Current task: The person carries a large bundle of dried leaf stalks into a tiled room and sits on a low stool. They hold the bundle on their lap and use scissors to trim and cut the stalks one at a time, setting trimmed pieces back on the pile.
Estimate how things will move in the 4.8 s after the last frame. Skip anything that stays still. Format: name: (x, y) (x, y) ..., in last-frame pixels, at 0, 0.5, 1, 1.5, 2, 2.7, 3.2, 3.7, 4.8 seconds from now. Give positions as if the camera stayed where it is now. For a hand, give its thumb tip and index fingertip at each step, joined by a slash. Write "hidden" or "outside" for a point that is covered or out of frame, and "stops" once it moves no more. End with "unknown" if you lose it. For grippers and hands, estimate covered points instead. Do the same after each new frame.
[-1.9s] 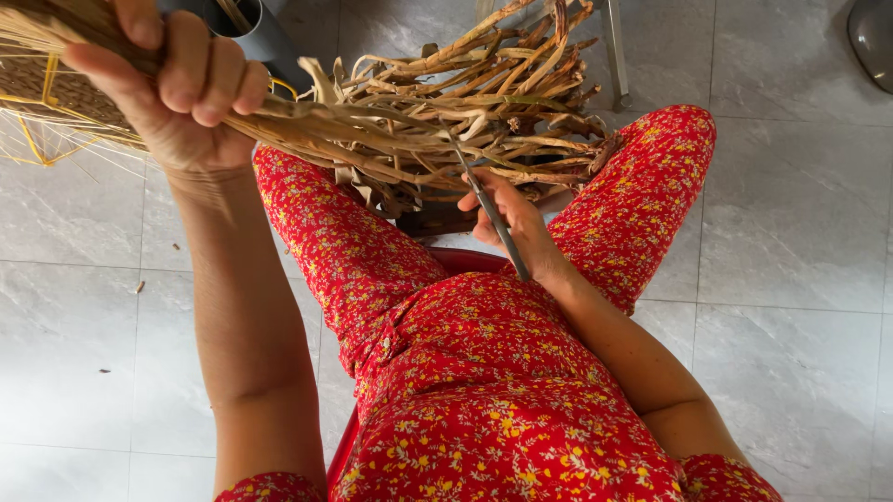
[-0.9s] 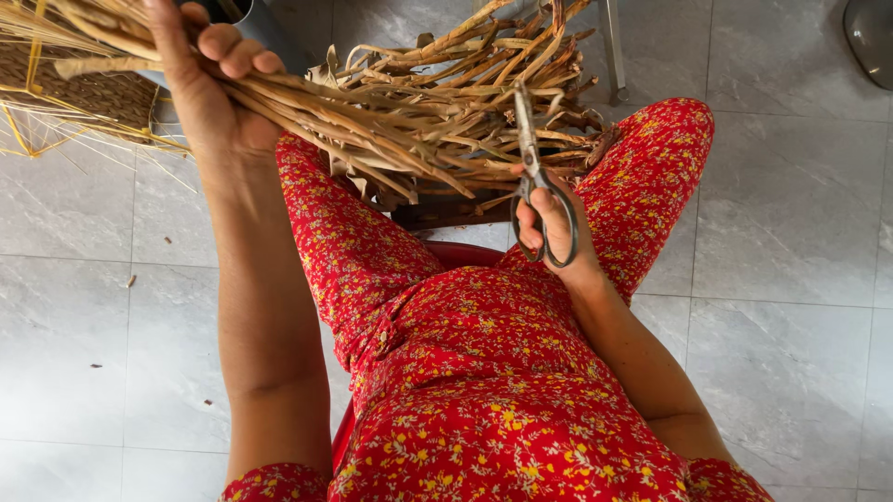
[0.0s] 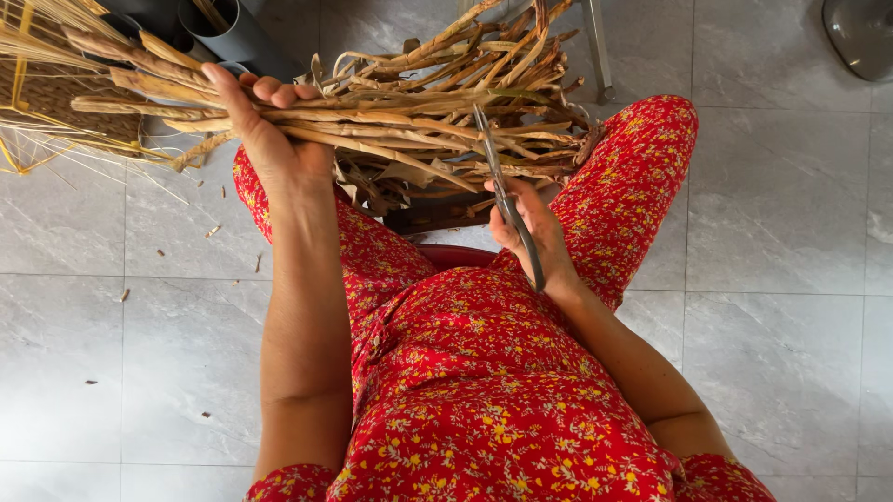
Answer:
metal scissors with dark handles: (502, 192) (554, 194) (540, 192) (558, 194) (519, 212) (556, 193) (509, 216) (514, 218) (562, 176)
bundle of trimmed dried stalks: (300, 119) (325, 121) (335, 133) (334, 123) (346, 127) (345, 130) (343, 132) (339, 132) (333, 123)
left hand: (200, 81)/(246, 92) (207, 101)/(241, 102) (241, 107)/(275, 115) (218, 105)/(253, 109) (250, 110)/(282, 112) (245, 114)/(277, 114) (244, 115)/(277, 115) (245, 114)/(277, 113) (300, 90)/(322, 93)
right hand: (494, 228)/(491, 185) (539, 228)/(533, 190) (524, 221)/(529, 178) (546, 212)/(539, 187) (489, 237)/(509, 190) (535, 215)/(539, 189) (494, 248)/(493, 204) (492, 250)/(498, 207) (525, 210)/(551, 170)

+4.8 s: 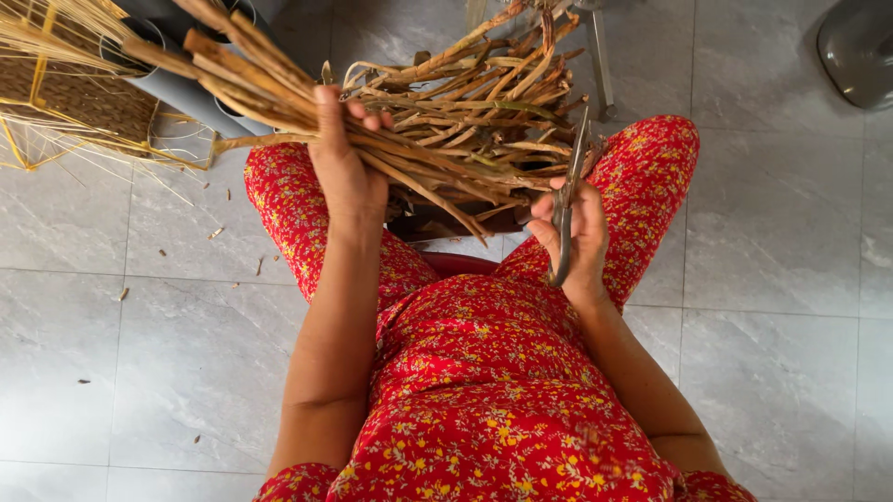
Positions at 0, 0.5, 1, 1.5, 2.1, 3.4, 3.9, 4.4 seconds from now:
metal scissors with dark handles: (568, 192) (487, 201) (628, 32) (563, 50) (631, 53) (598, 81) (612, 63) (650, 52)
bundle of trimmed dried stalks: (349, 128) (406, 121) (442, 122) (487, 139) outside outside outside hidden
left hand: (319, 95)/(340, 99) (429, 112)/(434, 107) (484, 135)/(476, 120) (524, 156)/(524, 141) outside outside outside (374, 35)/(372, 3)
right hand: (531, 223)/(558, 186) (459, 223)/(475, 180) (578, 85)/outside (547, 114)/(553, 16) (625, 49)/(614, 44) (585, 81)/(579, 77) (596, 66)/(590, 60) (647, 43)/(633, 37)

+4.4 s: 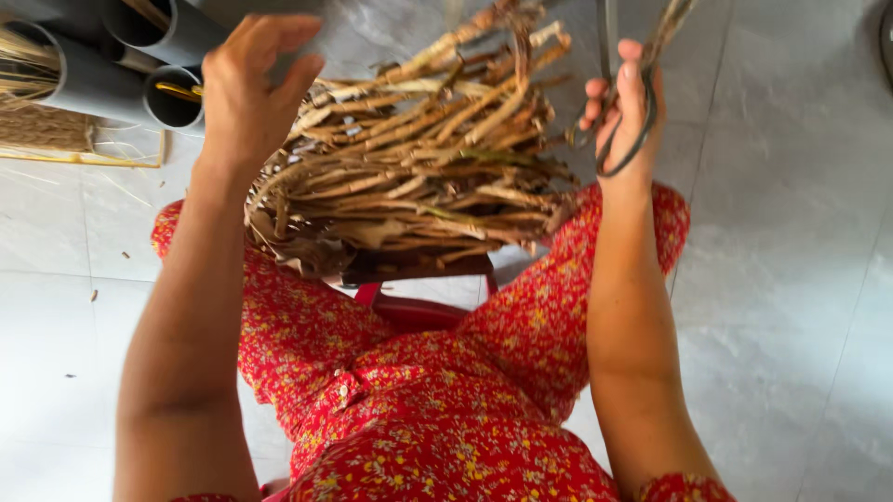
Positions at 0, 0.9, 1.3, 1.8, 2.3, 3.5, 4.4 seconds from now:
metal scissors with dark handles: (639, 72) (636, 236) (578, 271) (602, 292) (605, 296) (617, 306) (556, 312)
greenish dried stalk: hidden (497, 108) (469, 182) (466, 240) (469, 251) (479, 269) (318, 203)
left hand: (307, 71)/(301, 36) (468, 122)/(462, 117) (435, 204)/(434, 194) (431, 251)/(419, 239) (427, 269)/(421, 255) (470, 278)/(461, 266) (385, 250)/(409, 251)
right hand: (634, 67)/(624, 48) (630, 258)/(615, 210) (538, 288)/(566, 237) (567, 316)/(591, 254) (557, 327)/(596, 259) (596, 319)/(595, 287) (527, 339)/(542, 283)

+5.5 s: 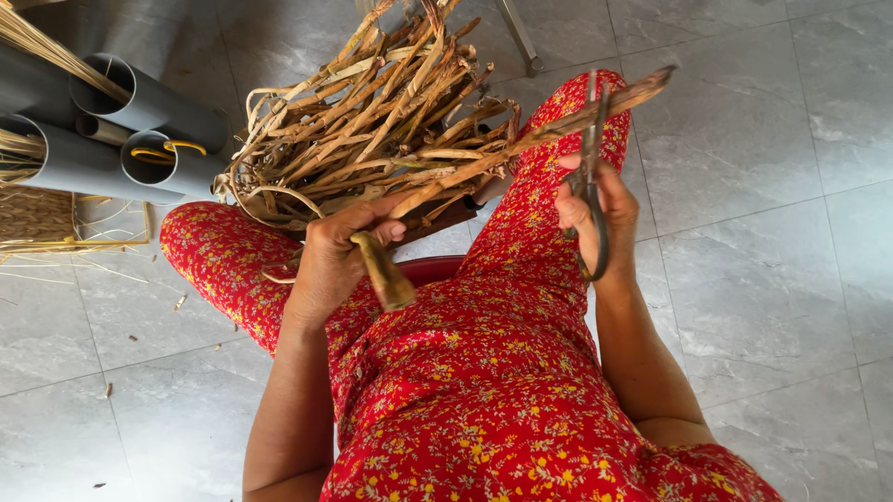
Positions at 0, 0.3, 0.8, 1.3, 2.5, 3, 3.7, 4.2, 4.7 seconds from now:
metal scissors with dark handles: (587, 170) (603, 166) (573, 162) (521, 186) (494, 177) (614, 126) (641, 146) (688, 134) (803, 62)
greenish dried stalk: (371, 254) (354, 238) (314, 206) (276, 175) (344, 196) (159, 214) (199, 183) (215, 180) (271, 149)
long brown stalk with dark tip: (453, 179) (464, 167) (441, 141) (392, 153) (420, 174) (509, 125) (586, 110) (610, 106) (714, 163)
left hand: (404, 226)/(404, 196) (389, 219)/(396, 207) (375, 205)/(386, 182) (332, 193)/(340, 179) (375, 226)/(390, 210) (198, 174)/(215, 152) (263, 176)/(282, 167) (275, 182)/(290, 174) (315, 172)/(323, 164)
right hand: (557, 199)/(567, 163) (580, 191)/(579, 155) (554, 187)/(546, 166) (515, 203)/(504, 190) (496, 188)/(477, 178) (595, 140)/(591, 122) (602, 163)/(625, 132) (652, 144)/(668, 116) (857, 21)/(800, 35)

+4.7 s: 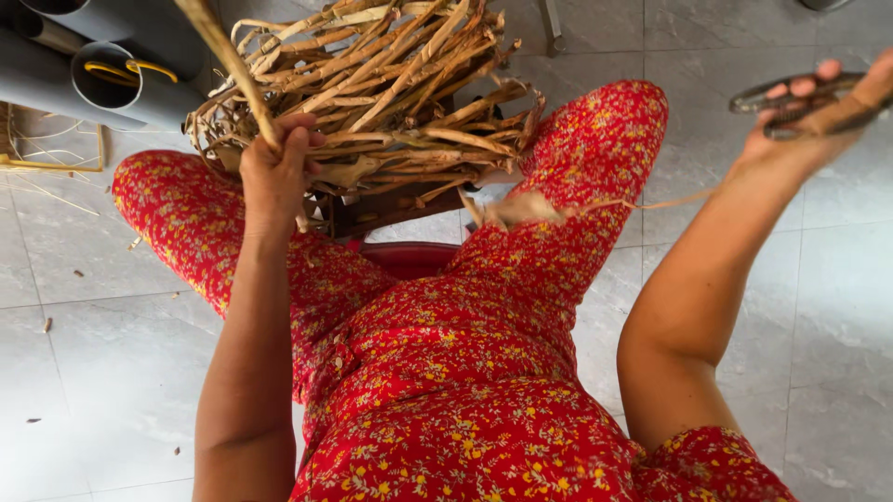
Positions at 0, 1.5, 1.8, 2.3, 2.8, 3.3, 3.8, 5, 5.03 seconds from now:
metal scissors with dark handles: (844, 98) (644, 48) (511, 174) (496, 121) (525, 147) (584, 133) (585, 139) (518, 157) (518, 157)
greenish dried stalk: (251, 95) (356, 64) (303, 71) (307, 119) (345, 98) (353, 75) (429, 101) (323, 107) (322, 107)
slender tan dried stalk: hidden (401, 36) (417, 107) (403, 123) (424, 129) (375, 56) (453, 102) (354, 77) (351, 77)
left hand: (301, 131)/(311, 122) (368, 114)/(365, 110) (337, 131)/(349, 140) (334, 182)/(346, 190) (362, 155)/(369, 165) (379, 126)/(381, 125) (410, 137)/(397, 133) (361, 152)/(374, 166) (360, 152)/(374, 166)
right hand: outside/(849, 67) (634, 59)/(624, 41) (496, 195)/(493, 159) (484, 143)/(477, 121) (508, 167)/(506, 153) (591, 145)/(563, 129) (584, 150)/(563, 133) (489, 169)/(505, 132) (487, 170)/(503, 133)

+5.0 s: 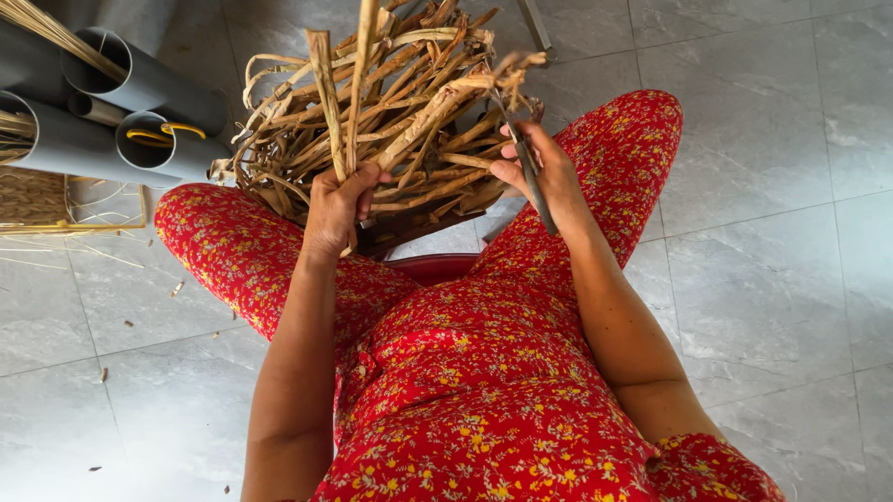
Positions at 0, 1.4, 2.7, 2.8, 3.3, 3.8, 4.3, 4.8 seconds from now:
metal scissors with dark handles: (522, 153) (592, 130) (515, 170) (516, 160) (527, 163) (581, 135) (588, 130) (602, 127)
greenish dried stalk: (333, 128) (375, 126) (337, 140) (344, 145) (364, 144) (452, 191) (388, 169) (302, 140)
slender tan dried stalk: (357, 98) (396, 84) (367, 100) (376, 110) (399, 110) (379, 110) (357, 109) (334, 108)
thick pale dried stalk: (419, 125) (433, 104) (408, 104) (419, 116) (442, 126) (485, 184) (437, 149) (375, 104)
narrow dried stalk: hidden hidden (433, 124) (439, 132) (455, 139) (439, 139) (422, 139) (404, 138)
left hand: (372, 165)/(386, 178) (392, 159)/(392, 161) (387, 188)/(384, 185) (392, 193)/(388, 192) (400, 188)/(397, 179) (431, 220)/(404, 217) (393, 243)/(393, 240) (367, 203)/(362, 188)
right hand: (493, 168)/(505, 134) (577, 130)/(569, 128) (492, 184)/(496, 150) (493, 178)/(498, 145) (509, 174)/(513, 153) (572, 137)/(560, 130) (581, 133)/(570, 127) (599, 132)/(581, 120)

